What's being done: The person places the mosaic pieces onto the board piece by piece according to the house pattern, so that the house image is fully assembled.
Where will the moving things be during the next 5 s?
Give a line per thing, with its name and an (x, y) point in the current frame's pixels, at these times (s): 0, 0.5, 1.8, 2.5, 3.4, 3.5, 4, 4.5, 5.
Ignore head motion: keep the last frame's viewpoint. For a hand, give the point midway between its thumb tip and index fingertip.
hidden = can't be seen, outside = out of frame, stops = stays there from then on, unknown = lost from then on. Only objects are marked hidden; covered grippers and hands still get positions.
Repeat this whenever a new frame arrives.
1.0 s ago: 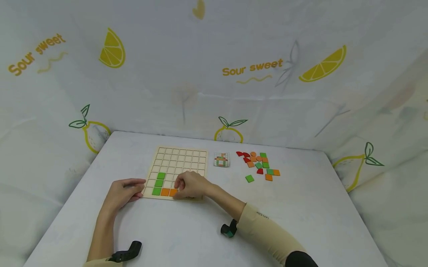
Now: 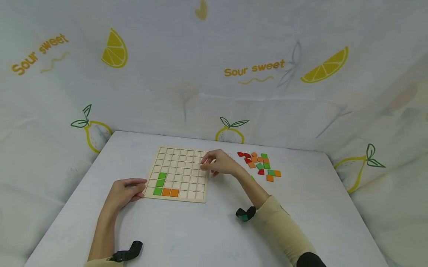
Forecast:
green square tile: (252, 177) (252, 177) (251, 180) (246, 177) (200, 173) (196, 173) (187, 177) stops
right hand: (206, 167) (242, 166) (258, 182) (253, 179) (206, 176) (202, 177) (193, 181) (192, 180) (195, 175)

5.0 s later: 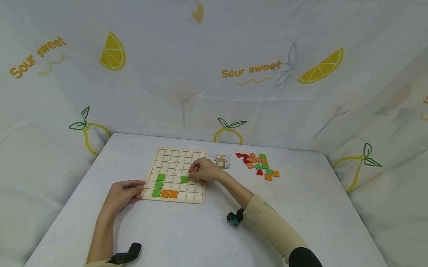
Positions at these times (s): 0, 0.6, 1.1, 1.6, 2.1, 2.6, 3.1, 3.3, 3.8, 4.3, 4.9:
green square tile: (262, 156) (262, 156) (262, 156) (262, 156) (262, 155) (261, 156) (260, 155) (256, 151) (225, 156) (199, 174) (185, 186)
right hand: (194, 176) (231, 155) (269, 152) (270, 156) (268, 157) (267, 157) (267, 155) (261, 153) (232, 159) (204, 177) (190, 189)

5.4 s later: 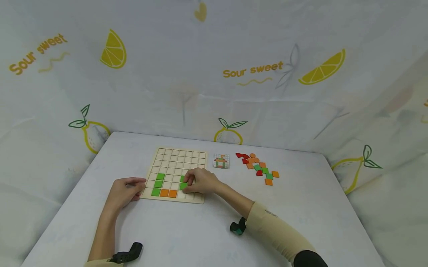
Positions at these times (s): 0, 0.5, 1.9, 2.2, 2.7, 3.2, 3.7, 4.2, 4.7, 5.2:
right hand: (188, 189) (188, 190) (238, 159) (261, 160) (273, 170) stops

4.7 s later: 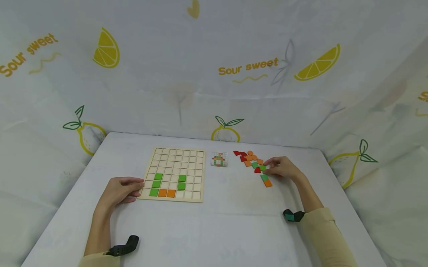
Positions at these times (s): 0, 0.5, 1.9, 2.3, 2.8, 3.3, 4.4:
green square tile: (263, 168) (262, 167) (191, 188) (188, 190) (186, 192) (180, 194) (179, 194)
right hand: (269, 169) (269, 169) (197, 192) (194, 194) (192, 195) (185, 197) (183, 195)

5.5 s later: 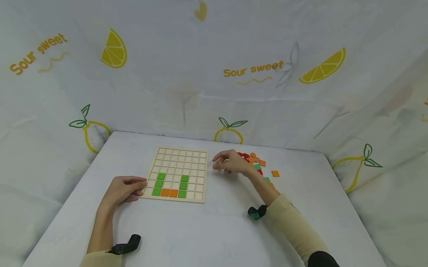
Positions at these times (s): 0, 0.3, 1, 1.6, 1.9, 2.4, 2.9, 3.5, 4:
light orange square tile: hidden hidden (250, 166) (250, 166) (250, 165) (232, 158) (196, 161) (167, 167) (163, 169)
right hand: (218, 166) (242, 162) (256, 167) (256, 168) (256, 168) (238, 161) (201, 163) (172, 169) (167, 170)

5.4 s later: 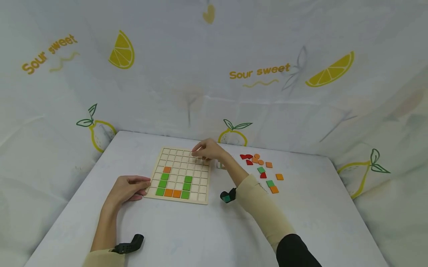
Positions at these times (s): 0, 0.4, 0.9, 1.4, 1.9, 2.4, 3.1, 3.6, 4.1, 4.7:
light orange square tile: (269, 165) (269, 165) (269, 165) (269, 165) (267, 166) (265, 165) (254, 161) (252, 160) (251, 159) (243, 156)
right hand: (197, 154) (227, 147) (258, 155) (268, 167) (269, 169) (267, 165) (261, 163) (257, 161) (258, 163) (249, 157)

